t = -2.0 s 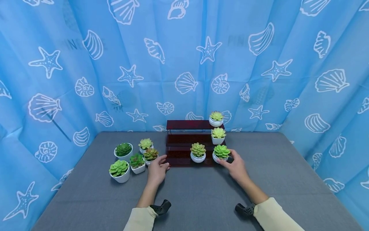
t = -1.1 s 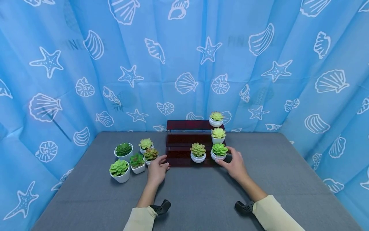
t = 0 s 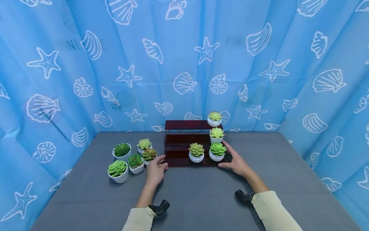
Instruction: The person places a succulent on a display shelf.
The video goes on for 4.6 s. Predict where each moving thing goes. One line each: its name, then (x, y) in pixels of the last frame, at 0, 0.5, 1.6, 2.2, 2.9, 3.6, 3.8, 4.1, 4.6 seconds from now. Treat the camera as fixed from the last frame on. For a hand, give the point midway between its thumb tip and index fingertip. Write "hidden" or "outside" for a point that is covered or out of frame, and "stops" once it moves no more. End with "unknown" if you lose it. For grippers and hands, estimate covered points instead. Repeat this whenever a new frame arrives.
left hand: (169, 159) (169, 160) (170, 159) (168, 152) (161, 146) (141, 152) (135, 156) (125, 162) (120, 167)

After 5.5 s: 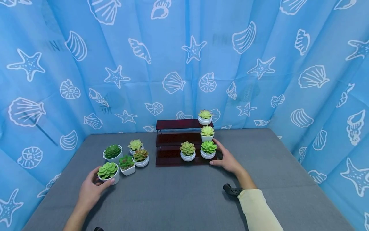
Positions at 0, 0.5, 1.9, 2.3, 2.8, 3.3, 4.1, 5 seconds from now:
light green succulent in large tapered pot: (109, 173) (104, 178) (138, 179) (145, 171) (156, 163) (161, 156) (165, 152) (165, 152)
left hand: (111, 173) (107, 177) (140, 177) (149, 170) (159, 163) (163, 155) (165, 153) (156, 158)

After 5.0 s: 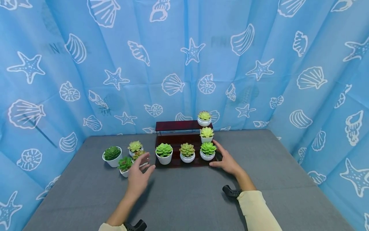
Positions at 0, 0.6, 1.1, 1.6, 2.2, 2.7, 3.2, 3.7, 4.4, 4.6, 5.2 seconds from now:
dark green succulent in square pot: (125, 167) (125, 167) (125, 167) (125, 167) (127, 167) (127, 166) (125, 164) (129, 150) (143, 137) (147, 136) (156, 136)
left hand: (156, 159) (130, 160) (116, 161) (122, 163) (127, 167) (128, 167) (125, 163) (128, 148) (142, 137) (146, 135) (156, 136)

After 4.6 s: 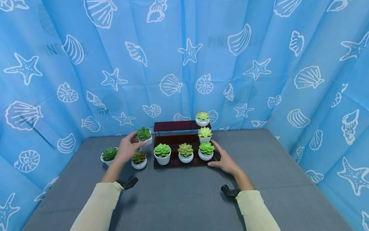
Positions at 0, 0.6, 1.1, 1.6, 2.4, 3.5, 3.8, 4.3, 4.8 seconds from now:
dark green succulent in square pot: (145, 136) (154, 137) (157, 135) (162, 135) (172, 135) (181, 134) stops
left hand: (144, 136) (154, 136) (157, 136) (161, 138) (172, 137) (181, 137) (182, 137) (174, 136) (154, 146)

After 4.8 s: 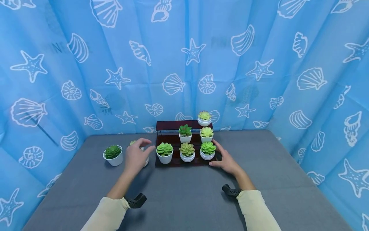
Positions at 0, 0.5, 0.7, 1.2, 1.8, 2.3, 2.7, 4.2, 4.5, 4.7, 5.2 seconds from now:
reddish succulent in round pot: (141, 158) (141, 158) (141, 158) (141, 158) (141, 158) (141, 158) (141, 158) (158, 137) (159, 136) (161, 135) (164, 135)
left hand: (156, 145) (142, 157) (138, 159) (138, 161) (142, 158) (144, 158) (143, 157) (159, 136) (160, 136) stops

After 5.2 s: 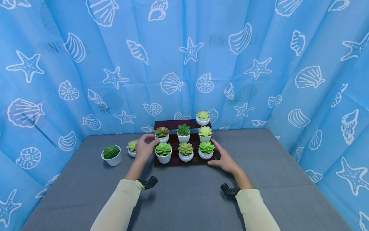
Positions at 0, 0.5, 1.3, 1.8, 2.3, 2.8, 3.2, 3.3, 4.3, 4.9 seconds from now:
pale green succulent in round pot: (133, 148) (133, 148) (133, 148) (133, 148) (133, 148) (135, 148) (135, 148) (135, 147) (137, 147) (137, 133)
left hand: (160, 138) (159, 138) (140, 149) (135, 153) (135, 152) (138, 149) (137, 149) (138, 149) (138, 146) (139, 132)

